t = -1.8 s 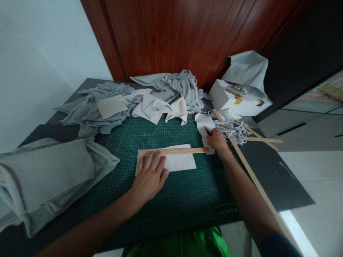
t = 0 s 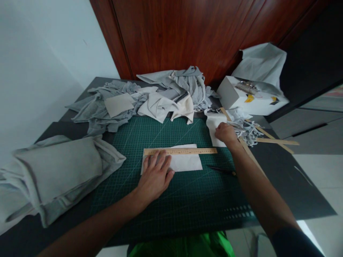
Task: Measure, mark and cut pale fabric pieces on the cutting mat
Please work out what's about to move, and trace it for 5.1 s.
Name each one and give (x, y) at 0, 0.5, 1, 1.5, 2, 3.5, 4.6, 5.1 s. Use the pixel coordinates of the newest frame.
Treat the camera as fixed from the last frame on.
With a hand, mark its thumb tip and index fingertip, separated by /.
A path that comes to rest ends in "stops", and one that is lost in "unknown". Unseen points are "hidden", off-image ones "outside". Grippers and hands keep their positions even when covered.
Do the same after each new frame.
wooden ruler: (180, 151) (181, 152) (195, 144) (199, 143) stops
left hand: (172, 170)/(172, 158) (170, 170)/(172, 159) (170, 170)/(171, 166) (163, 162)/(165, 165) (152, 157)/(153, 145) (168, 170)/(171, 165) (167, 173)/(168, 162) (167, 175)/(170, 164)
right hand: (216, 129)/(217, 126) (188, 152)/(185, 152) (199, 147)/(196, 144) (191, 167)/(184, 156) (194, 157)/(193, 156) (183, 164)/(182, 170) (180, 171)/(173, 159) (180, 171)/(173, 159)

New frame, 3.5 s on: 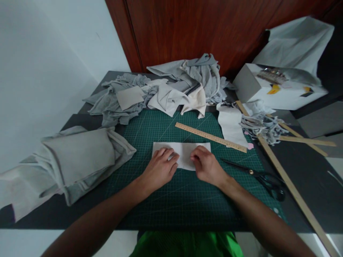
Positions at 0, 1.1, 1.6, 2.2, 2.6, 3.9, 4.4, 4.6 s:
wooden ruler: (210, 137) (210, 137) (210, 137) (210, 137) (210, 137) (207, 134) (191, 150) (192, 148)
right hand: (192, 159)/(190, 165) (188, 165)/(181, 153) (189, 165)/(181, 153) (189, 165)/(181, 153) (188, 163)/(181, 151) (214, 138)/(210, 135) (197, 151)/(191, 148) (198, 151)/(193, 148)

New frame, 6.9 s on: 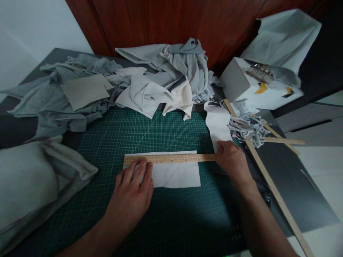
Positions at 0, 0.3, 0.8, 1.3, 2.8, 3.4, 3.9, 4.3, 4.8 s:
pink tailor's chalk: hidden hidden hidden (234, 143) (179, 170) stops
right hand: (221, 145)/(215, 145) (220, 145)/(218, 143) (237, 148)/(236, 144) (230, 145)/(229, 142) (195, 169)/(185, 161) (197, 166)/(185, 155) (197, 165)/(186, 155) (196, 165)/(186, 156) (197, 164)/(187, 158)

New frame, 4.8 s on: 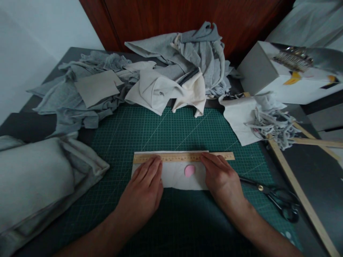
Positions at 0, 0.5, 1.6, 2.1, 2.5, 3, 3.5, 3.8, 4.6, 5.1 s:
wooden ruler: (183, 157) (185, 159) (177, 166) (213, 170) (214, 168) (216, 168) (225, 168) (181, 162) (185, 158) (186, 158)
pink tailor's chalk: (189, 171) (188, 173) (146, 151) (134, 155) (137, 155) (145, 154) (161, 154) (180, 153) (194, 152) (208, 152)
left hand: (160, 180)/(164, 164) (169, 181)/(169, 161) (169, 197)/(167, 168) (167, 197)/(167, 168) (167, 197)/(167, 167) (167, 196)/(167, 167) (167, 192)/(169, 163) (169, 188)/(170, 164) (174, 182)/(178, 160) (174, 180)/(179, 160)
right hand: (210, 165)/(198, 158) (200, 175)/(188, 173) (143, 152)/(144, 151) (133, 154)/(132, 157) (137, 153)/(134, 156) (146, 153)/(143, 156) (161, 153)/(158, 156) (177, 152)/(174, 154) (195, 152)/(192, 153) (207, 152)/(205, 153)

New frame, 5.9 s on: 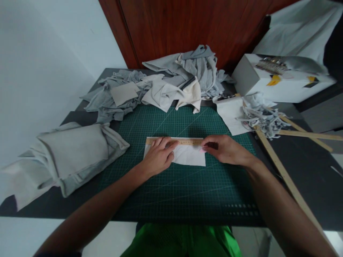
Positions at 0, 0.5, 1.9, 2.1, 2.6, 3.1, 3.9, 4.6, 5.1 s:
wooden ruler: (185, 141) (183, 142) (205, 131) (205, 130) (203, 129) (185, 168) (189, 169) (187, 169) (185, 166)
left hand: (172, 152)/(178, 143) (159, 139)/(166, 135) (144, 137)/(152, 135) (145, 136)/(152, 135) (162, 143)/(167, 142) (169, 179)/(174, 166) (168, 183)/(170, 170) (168, 182)/(169, 168) (166, 177)/(169, 166)
right hand: (203, 148)/(202, 150) (194, 144)/(192, 144) (209, 136)/(207, 132) (210, 134)/(208, 131) (213, 136)/(208, 131) (198, 170)/(189, 165) (200, 172)/(192, 165) (200, 174)/(189, 164) (208, 179)/(197, 169)

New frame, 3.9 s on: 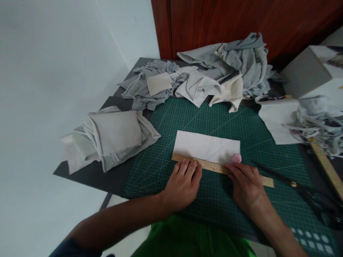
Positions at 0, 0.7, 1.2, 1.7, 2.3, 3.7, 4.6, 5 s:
wooden ruler: (220, 169) (219, 168) (216, 165) (218, 165) (215, 165) (214, 163) (216, 164) (217, 164)
right hand: (231, 175)/(223, 166) (232, 176)/(222, 164) (243, 184)/(231, 171) (279, 168)/(275, 164) (254, 178)/(252, 172) (256, 176)/(252, 172) (256, 177)/(250, 171) (253, 166)/(247, 161)

